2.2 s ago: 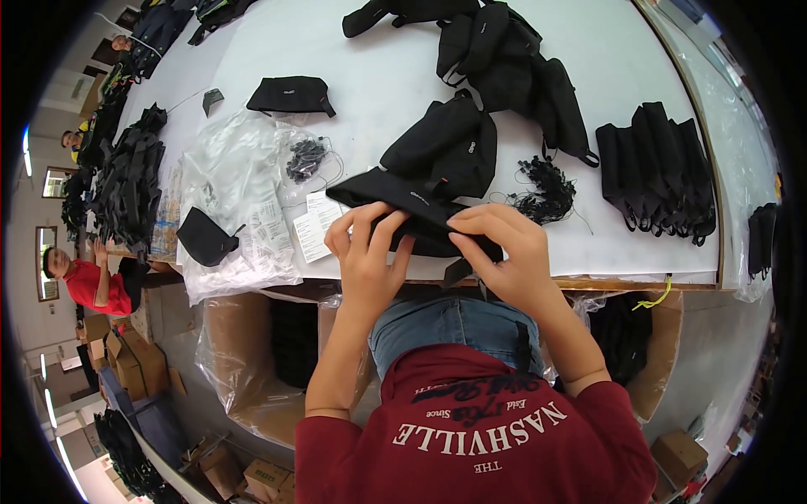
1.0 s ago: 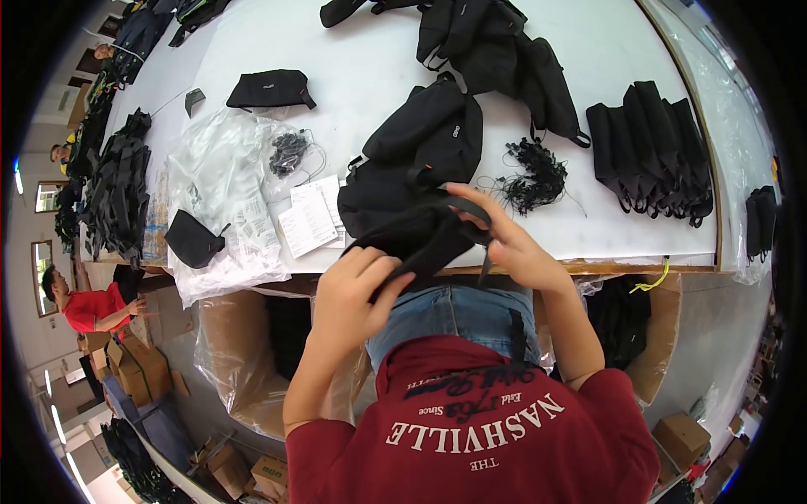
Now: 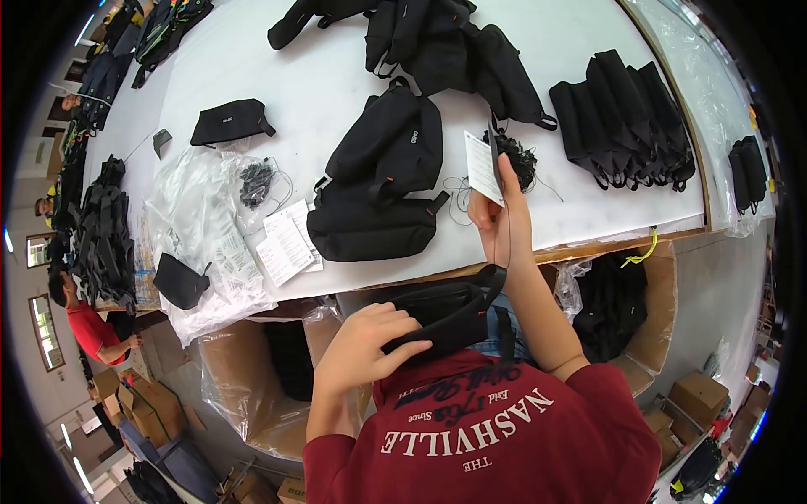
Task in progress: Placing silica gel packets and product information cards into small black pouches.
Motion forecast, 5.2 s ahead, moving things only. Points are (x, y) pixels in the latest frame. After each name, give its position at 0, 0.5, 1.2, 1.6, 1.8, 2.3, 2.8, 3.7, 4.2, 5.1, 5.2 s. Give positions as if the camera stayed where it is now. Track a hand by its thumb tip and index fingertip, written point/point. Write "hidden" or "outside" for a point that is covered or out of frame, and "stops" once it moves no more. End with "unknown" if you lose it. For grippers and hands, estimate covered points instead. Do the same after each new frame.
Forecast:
black zippered pouch: (435, 318) (415, 289) (411, 299) (396, 289) (388, 280) (394, 283) (398, 287) (387, 290) (411, 293) (435, 229) (435, 229)
handful of white silica gel packets: hidden hidden hidden hidden hidden hidden (175, 230) (189, 150) (496, 149) (478, 154) (478, 154)
white silica gel packet: hidden hidden hidden hidden hidden hidden hidden hidden (463, 106) (417, 217) (420, 214)
left hand: (425, 347)/(412, 336) (421, 317)/(411, 302) (184, 229)/(174, 222) (204, 178)/(182, 181) (229, 165)/(205, 155) (218, 189)/(211, 185) (181, 220)/(178, 225) (178, 154)/(183, 150) (476, 107)/(466, 133) (437, 235)/(433, 212) (431, 235)/(428, 205)
right hand: (506, 157)/(480, 173) (438, 289)/(463, 278) (446, 316)/(455, 300) (427, 308)/(441, 292) (414, 304)/(429, 287) (421, 300)/(435, 289) (429, 298)/(441, 284) (412, 307)/(423, 294) (431, 313)/(440, 300) (460, 273)/(475, 260) (460, 269)/(474, 257)

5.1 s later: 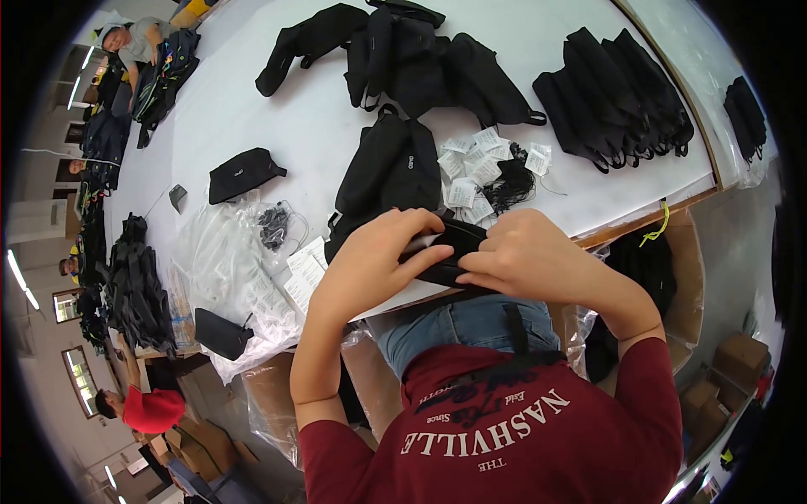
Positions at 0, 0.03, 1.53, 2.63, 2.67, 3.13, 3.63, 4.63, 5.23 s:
black zippered pouch: (441, 249) (441, 249) (414, 255) (370, 243) (373, 242) (369, 244) (372, 233) (427, 285) (651, 83)
left hand: (443, 255)/(437, 234) (438, 256)/(431, 228) (424, 267)/(423, 233) (363, 239)/(380, 250) (366, 241)/(382, 252) (359, 247)/(379, 243) (363, 239)/(371, 220) (389, 312)/(377, 279) (310, 260)/(281, 248)
right hand: (471, 286)/(483, 271) (469, 283)/(481, 269) (439, 198)/(428, 193) (433, 311)/(427, 308) (430, 304)/(425, 300) (429, 314)/(419, 313) (430, 289)/(408, 257) (476, 279)/(471, 258) (641, 95)/(640, 76)

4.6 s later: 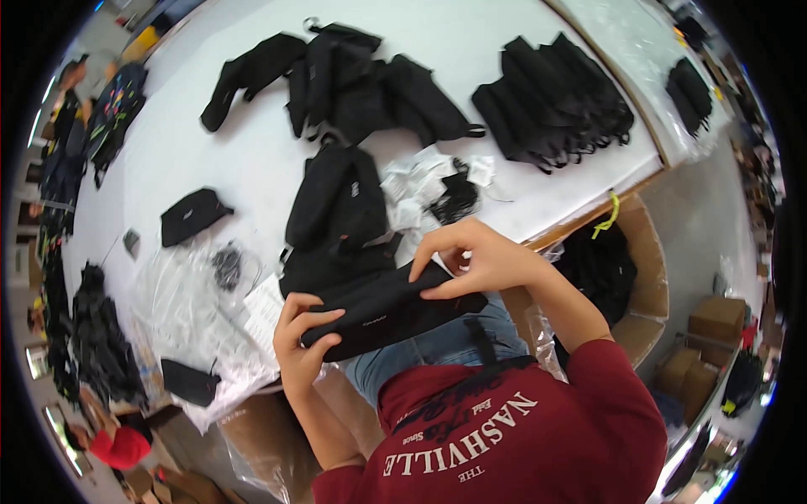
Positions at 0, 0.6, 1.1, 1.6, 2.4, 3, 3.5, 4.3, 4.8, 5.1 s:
black zippered pouch: (385, 310) (591, 79) stops
black zippered pouch: (359, 202) (359, 202) (359, 202) (359, 202) (359, 202) (359, 202) (359, 202) (359, 202) (363, 201) (383, 220)
product information card: (262, 326) (262, 326) (262, 326) (255, 334) (265, 331) (353, 310) (359, 311) (376, 348) (381, 317) hidden
black tag string: hidden (501, 198) (500, 199) (535, 157) (475, 175) (388, 275) (393, 276) (398, 307) (420, 300) (403, 263)
left hand: (351, 341)/(334, 310) (266, 297)/(236, 287) (249, 324)/(220, 318) (274, 326)/(244, 329) (292, 312)/(263, 304) (379, 297)/(370, 284) (388, 300)/(381, 281) (391, 310)/(391, 310) (351, 261)/(334, 257) (387, 274)/(384, 261)
right hand: (433, 296)/(425, 277) (581, 92)/(580, 74) (507, 214)/(510, 202) (533, 147)/(529, 140) (493, 174)/(482, 187) (391, 283)/(394, 287) (396, 283)/(400, 283) (401, 310)/(407, 304) (399, 294)/(403, 298) (404, 268)/(404, 263)

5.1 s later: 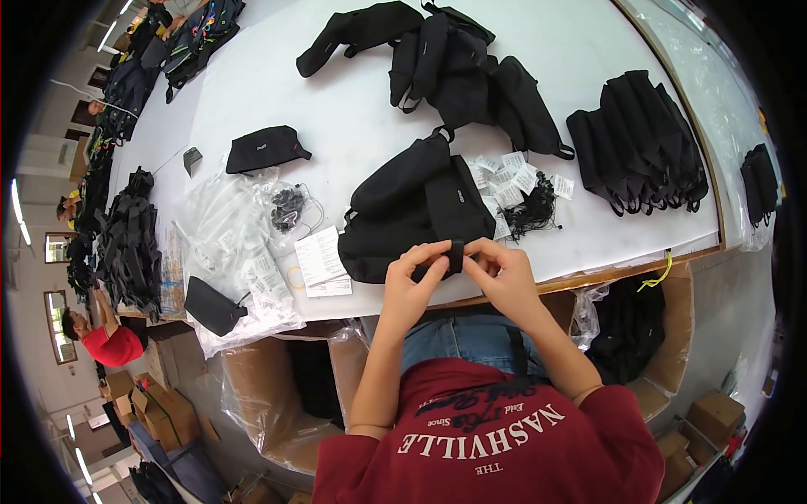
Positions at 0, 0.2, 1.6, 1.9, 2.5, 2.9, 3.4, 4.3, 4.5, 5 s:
black zippered pouch: (456, 209) (455, 213) (451, 211) (452, 213) (468, 216) (466, 213) (497, 224) (460, 269) (441, 259) (401, 260)
product information card: hidden hidden hidden (479, 283) (503, 298) hidden hidden hidden (499, 277) (537, 269)
black tag string: (465, 256) (459, 265) (466, 265) (467, 277) hidden hidden hidden hidden hidden (493, 252)
left hand: (447, 261)/(447, 248) (446, 266)/(448, 255) (462, 274)/(458, 275) (462, 277)/(455, 277) (508, 318)/(500, 311) (530, 332)/(522, 326) (492, 258)/(490, 233) (472, 320)/(468, 306) (446, 306)/(439, 292) (375, 284)/(367, 279)
right hand: (464, 260)/(465, 256) (462, 271)/(459, 261) (472, 269)/(474, 268) (474, 283)/(478, 280) (467, 235)/(486, 203) (466, 253)/(479, 222) (527, 247)/(533, 238) (482, 265)/(477, 240) (497, 281)/(493, 209) (524, 282)/(518, 239)

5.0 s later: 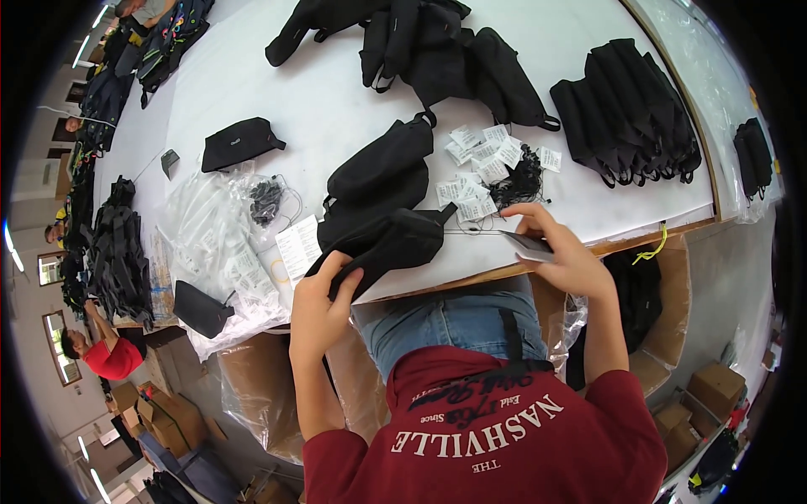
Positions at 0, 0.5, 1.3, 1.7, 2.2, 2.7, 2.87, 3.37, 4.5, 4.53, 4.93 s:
black zippered pouch: (385, 244) (456, 329) (451, 331) (459, 297) (461, 294) (464, 285) (474, 262) (393, 243) (451, 262) (451, 261) (401, 231)
product information card: (528, 247) (539, 194) (535, 208) (488, 249) hidden hidden hidden hidden hidden hidden hidden
white silica gel packet: hidden hidden (452, 192) (452, 192) (452, 192) (461, 197) (496, 233) hidden hidden hidden hidden
black tag string: (480, 231) (526, 258) (536, 270) hidden hidden hidden hidden hidden hidden hidden hidden
left hand: (358, 271)/(351, 267) (446, 341)/(438, 330) (446, 349)/(436, 333) (455, 331)/(455, 312) (463, 315)/(461, 300) (471, 213)/(464, 198) (477, 231)/(472, 216) (391, 269)/(408, 233) (468, 287)/(462, 248) (469, 284)/(462, 247) (394, 229)/(412, 216)
right hand: (516, 261)/(507, 215) (541, 190)/(525, 196) (546, 191)/(533, 203) (500, 246)/(507, 246) (487, 308)/(492, 293) (502, 311)/(505, 296) (517, 299)/(518, 280) (450, 301)/(452, 261) (497, 210)/(503, 198) (498, 210)/(503, 200) (463, 298)/(468, 293)

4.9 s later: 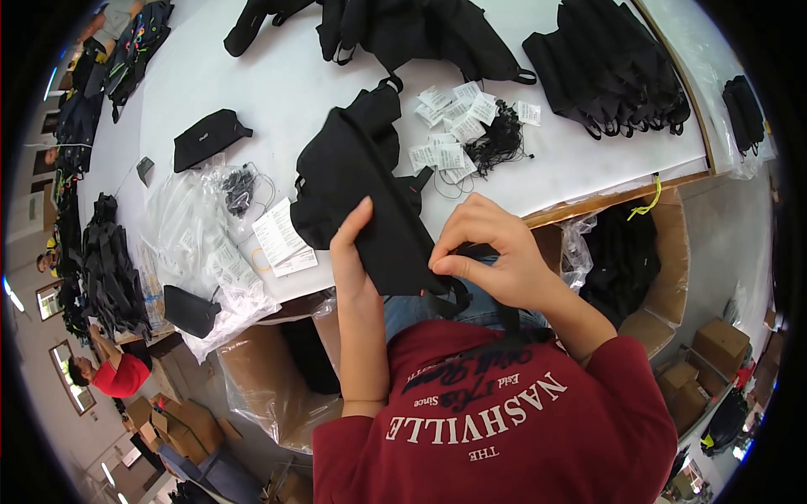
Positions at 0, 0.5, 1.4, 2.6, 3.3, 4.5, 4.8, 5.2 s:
black zippered pouch: (376, 204) (392, 205) (432, 225) (647, 31) stops
product information card: (279, 232) (279, 232) (279, 232) (273, 234) (260, 249) (402, 230) (398, 236) (413, 264)
black tag string: hidden (522, 158) hidden (522, 162) (573, 146) (428, 211) (431, 214) (426, 234)
left hand: (361, 201)/(380, 185) (366, 211)/(384, 189) (341, 247)/(331, 210) (275, 241)/(246, 243) (255, 254)/(233, 252) (418, 229)/(407, 209) (409, 232)/(398, 218) (402, 241)/(407, 238)
right hand: (440, 267)/(445, 260) (445, 258)/(405, 228) (510, 212)/(487, 175) (532, 167)/(536, 158) (607, 159)/(610, 152) (433, 220)/(437, 212) (425, 220)/(429, 210) (434, 235)/(436, 225)

